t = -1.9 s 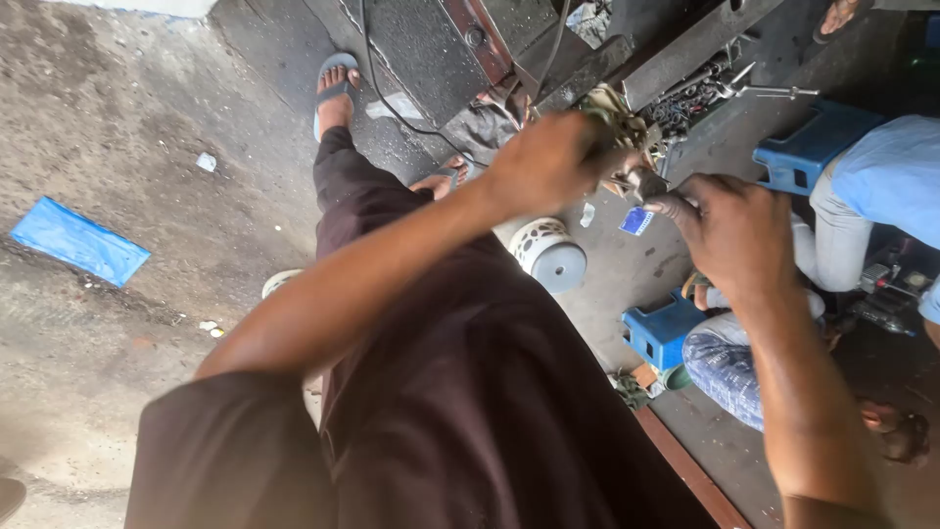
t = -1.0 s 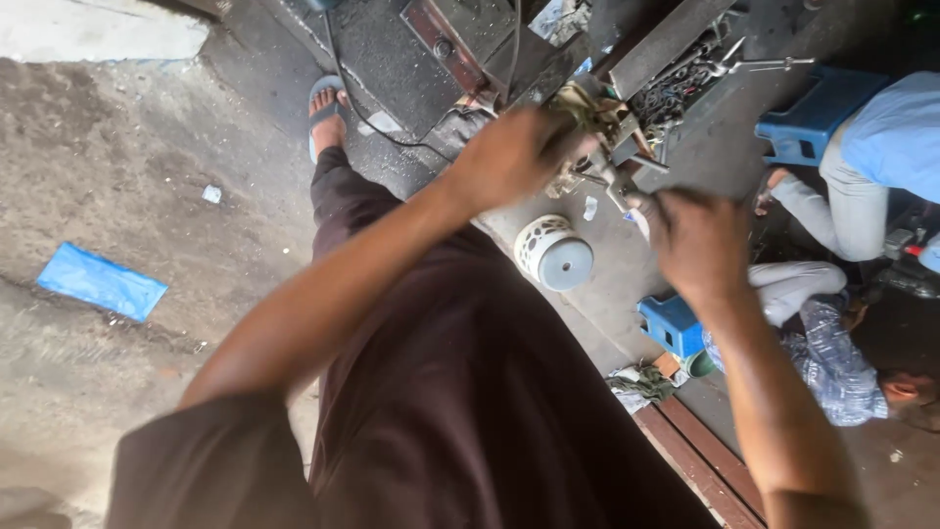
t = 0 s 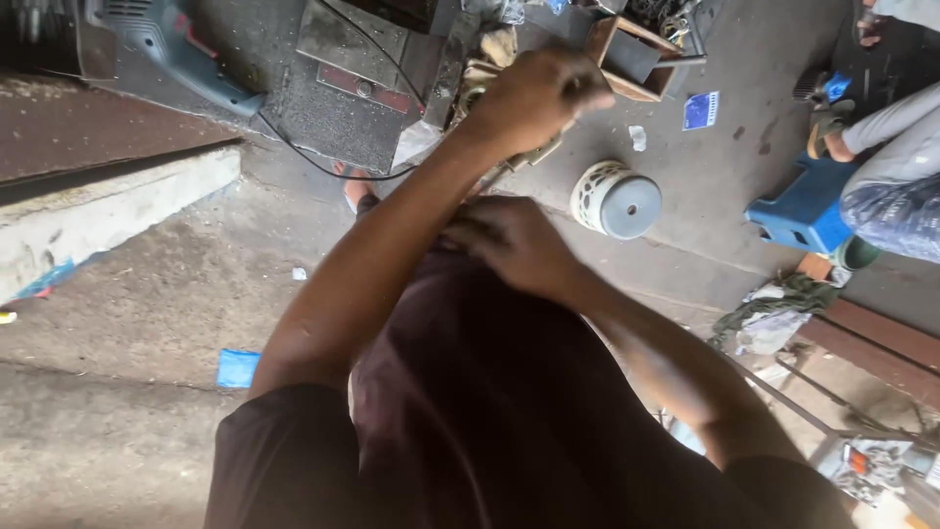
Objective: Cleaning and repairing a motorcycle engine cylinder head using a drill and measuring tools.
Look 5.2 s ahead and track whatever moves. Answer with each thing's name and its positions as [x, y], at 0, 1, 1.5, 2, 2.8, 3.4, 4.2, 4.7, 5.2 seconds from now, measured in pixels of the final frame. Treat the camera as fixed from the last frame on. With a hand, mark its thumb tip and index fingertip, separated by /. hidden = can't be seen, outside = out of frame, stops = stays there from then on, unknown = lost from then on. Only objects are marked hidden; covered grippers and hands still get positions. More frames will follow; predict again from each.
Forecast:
metal tap wrench: [532, 151] [554, 147] [545, 160] [549, 156] [557, 149] [549, 152] [546, 160] [543, 168] [537, 149]
left hand: [603, 95]/[602, 97] [559, 212]/[550, 210] [491, 108]/[515, 93] [545, 215]/[536, 202] [587, 179]/[600, 157] [496, 197]/[500, 192] [484, 189]/[480, 184] [532, 82]/[530, 109] [547, 88]/[535, 98]
right hand: [459, 229]/[456, 229] [566, 230]/[562, 216] [563, 223]/[547, 217] [532, 160]/[527, 146] [535, 206]/[544, 194] [606, 132]/[608, 130] [628, 152]/[614, 145] [553, 236]/[548, 251] [512, 223]/[537, 214]

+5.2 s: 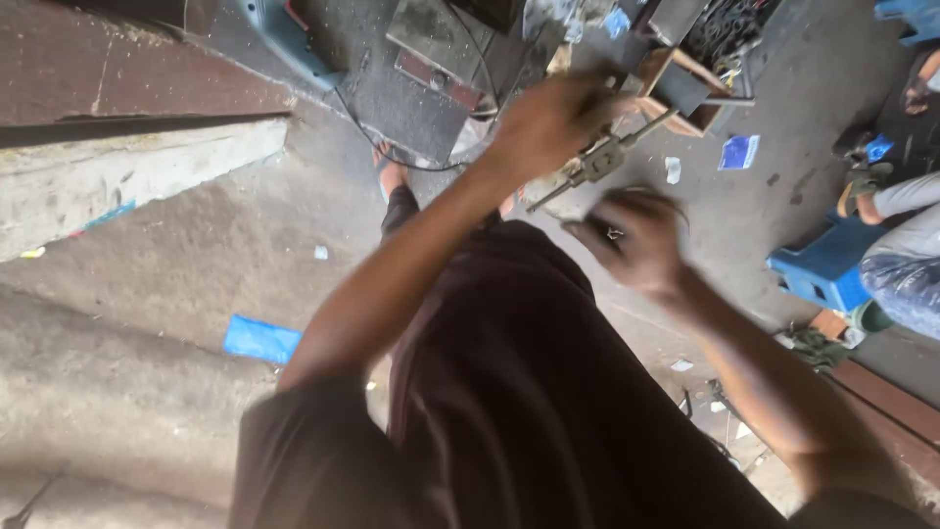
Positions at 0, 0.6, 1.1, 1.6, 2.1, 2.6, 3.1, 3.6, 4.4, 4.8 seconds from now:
metal tap wrench: [601, 160] [575, 165] [640, 119] [616, 161] [588, 150] [637, 131] [608, 161] [595, 156] [613, 152] [614, 160]
left hand: [623, 101]/[606, 110] [525, 173]/[527, 158] [694, 39]/[671, 81] [595, 234]/[575, 220] [546, 143]/[545, 140] [675, 67]/[667, 99] [586, 234]/[561, 223] [554, 138]/[554, 135] [608, 227]/[578, 221] [543, 197]/[536, 186]
right hand: [566, 229]/[590, 223] [573, 195]/[591, 168] [639, 116]/[614, 141] [656, 165]/[595, 136] [583, 164]/[606, 152] [633, 153]/[614, 164] [656, 164]/[598, 123] [607, 165]/[612, 155] [612, 170]/[609, 84] [617, 184]/[621, 130]

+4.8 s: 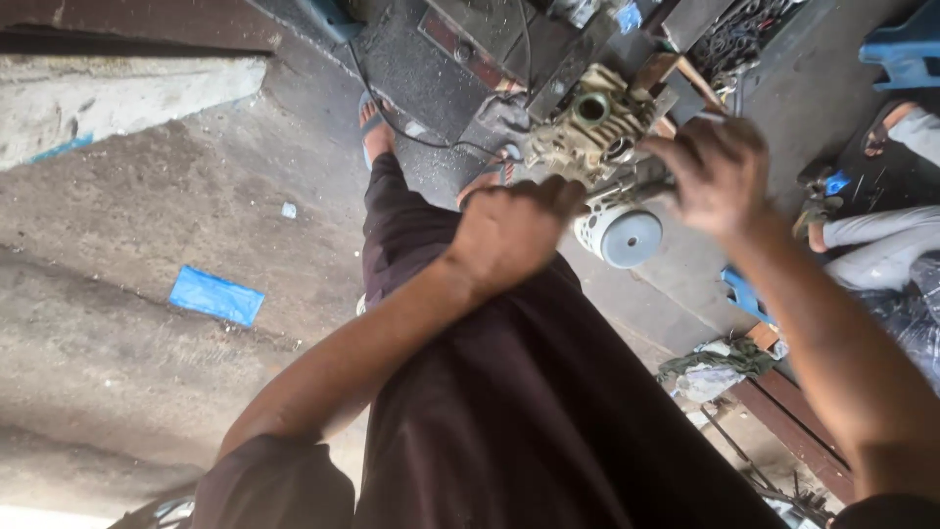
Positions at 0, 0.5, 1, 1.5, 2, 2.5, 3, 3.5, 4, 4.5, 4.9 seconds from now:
metal tap wrench: [640, 179] [652, 180] [656, 179] [624, 180] [631, 166] [634, 153] [631, 160] [645, 154] [651, 153] [651, 148] [642, 160]
left hand: [565, 205]/[559, 192] [657, 95]/[654, 101] [659, 131]/[622, 135] [593, 239]/[574, 232] [566, 157]/[549, 151] [579, 124]/[575, 116] [585, 118]/[592, 101] [619, 92]/[621, 85] [648, 71]/[636, 74] [656, 66]/[646, 68] [572, 137]/[577, 126]
right hand: [631, 203]/[648, 149] [643, 198]/[629, 194] [686, 219]/[707, 159] [644, 176]/[622, 143] [605, 193]/[640, 160] [635, 159]/[658, 140] [642, 166]/[625, 184] [657, 158]/[631, 174] [663, 154]/[638, 162] [667, 151]/[640, 163] [665, 173]/[674, 156]

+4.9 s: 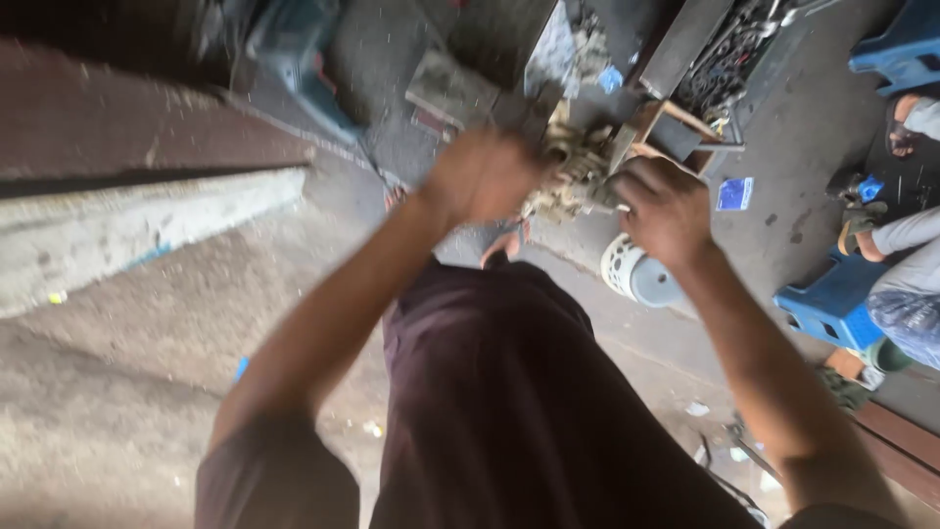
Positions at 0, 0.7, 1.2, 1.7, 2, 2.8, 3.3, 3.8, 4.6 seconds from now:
metal tap wrench: [599, 188] [594, 237] [607, 222] [600, 215] [594, 224] [623, 215] [611, 219] [603, 223] [611, 218]
left hand: [527, 181]/[532, 172] [636, 291]/[617, 308] [537, 229]/[529, 235] [631, 232]/[644, 246] [535, 261]/[545, 267] [582, 255]/[577, 269] [609, 274]/[595, 286] [556, 238]/[552, 227] [581, 223]/[593, 223]
right hand: [631, 194]/[630, 179] [551, 161]/[535, 146] [693, 184]/[679, 178] [489, 209]/[517, 202] [591, 260]/[607, 246] [538, 291]/[549, 260] [593, 200]/[618, 192] [606, 245]/[625, 240] [617, 253]/[616, 224]

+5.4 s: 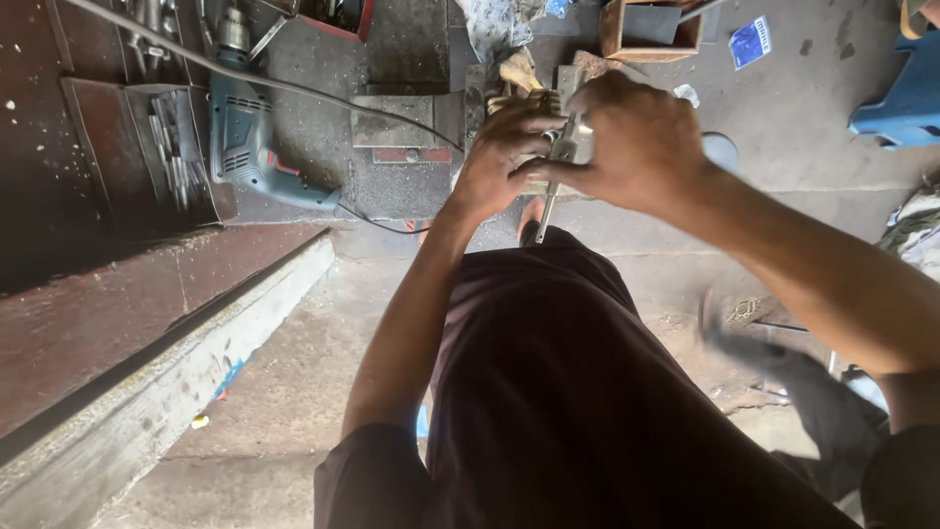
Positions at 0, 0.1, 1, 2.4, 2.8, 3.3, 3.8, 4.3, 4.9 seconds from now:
metal tap wrench: [561, 154] [564, 151] [556, 137] [551, 162] [547, 156] [545, 163] [541, 157] [556, 167] [541, 156]
left hand: [550, 163]/[550, 159] [549, 164]/[550, 156] [544, 169]/[540, 160] [542, 169]/[541, 159] [545, 173]/[543, 157] [545, 174]/[540, 155] [538, 169]/[538, 153] [545, 169]/[542, 154] [549, 170]/[535, 136]
right hand: [544, 178]/[588, 104] [541, 179]/[576, 113] [559, 183]/[582, 141] [563, 182]/[558, 138] [556, 163]/[543, 148] [576, 188]/[565, 177] [582, 169]/[562, 178] [570, 166]/[541, 167] [563, 175]/[561, 134]

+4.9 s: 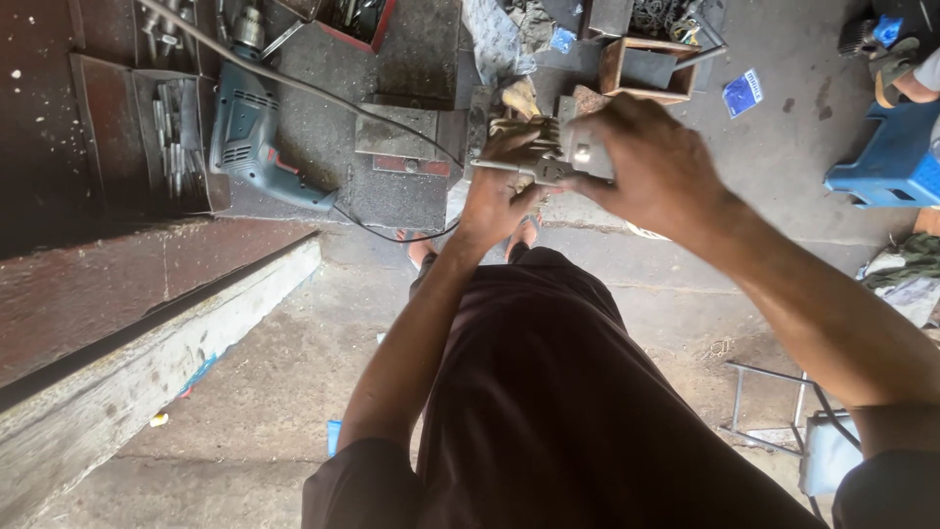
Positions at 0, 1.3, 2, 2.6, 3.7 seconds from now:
metal tap wrench: [551, 172] [563, 163] [566, 171] [543, 179] [328, 131]
left hand: [555, 187]/[545, 153] [548, 168]/[549, 167] [553, 171]/[550, 165] [552, 172]/[550, 174] [328, 131]/[337, 135]
right hand: [570, 192]/[572, 152] [571, 161]/[591, 144] [565, 187]/[578, 163] [569, 193]/[553, 177] [616, 222]/[618, 217]

